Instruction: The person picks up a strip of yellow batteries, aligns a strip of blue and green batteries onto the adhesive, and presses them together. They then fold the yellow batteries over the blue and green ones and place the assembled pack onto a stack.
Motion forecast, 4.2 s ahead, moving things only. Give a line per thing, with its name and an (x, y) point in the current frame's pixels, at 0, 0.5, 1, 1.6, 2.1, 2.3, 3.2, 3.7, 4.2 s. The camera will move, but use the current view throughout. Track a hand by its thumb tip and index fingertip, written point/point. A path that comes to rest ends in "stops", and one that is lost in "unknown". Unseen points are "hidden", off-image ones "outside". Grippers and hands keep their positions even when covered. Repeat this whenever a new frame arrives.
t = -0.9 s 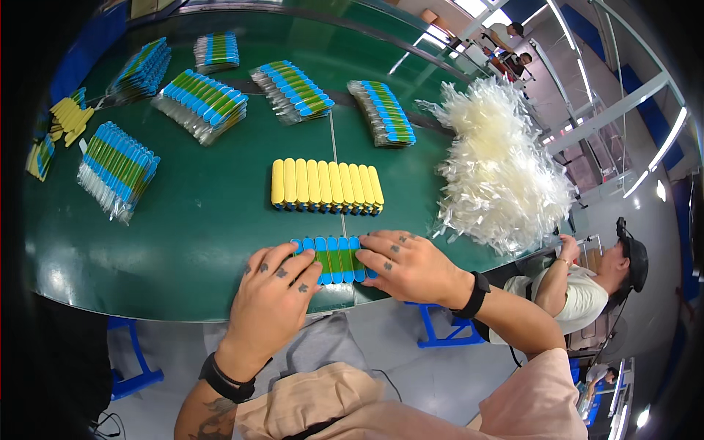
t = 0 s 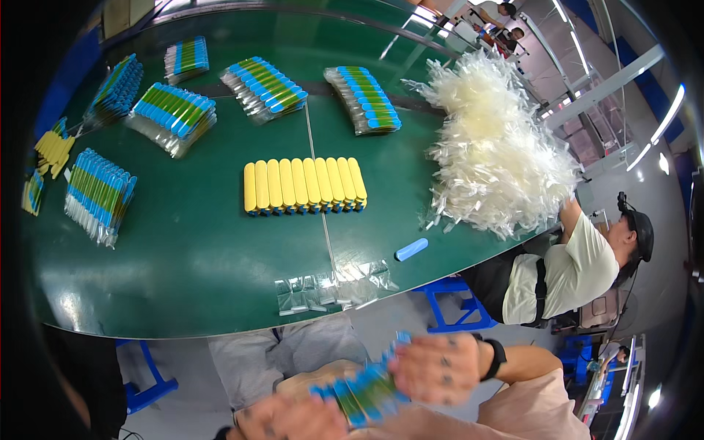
strip of yellow pieces with blue-green backs: (363, 394) (325, 366) (315, 339) (297, 188) (300, 183) (302, 176) (300, 171) stops
clear plastic wrapper strip: (336, 287) (336, 287) (336, 287) (336, 287) (336, 287) (336, 287) (513, 228) (571, 201) hidden
left hand: (330, 421)/(330, 415) (255, 366)/(268, 373) (249, 357)/(254, 340) (260, 212)/(246, 154) (259, 218)/(261, 149) (257, 210)/(261, 145) (242, 268)/(248, 250) (255, 282)/(256, 261) (250, 289)/(249, 263)
right hand: (406, 379)/(396, 374) (370, 347)/(358, 333) (366, 307)/(358, 296) (344, 200)/(348, 149) (351, 214)/(325, 153) (354, 201)/(322, 145) (294, 299)/(296, 286) (596, 178)/(588, 184) (520, 148)/(526, 151)

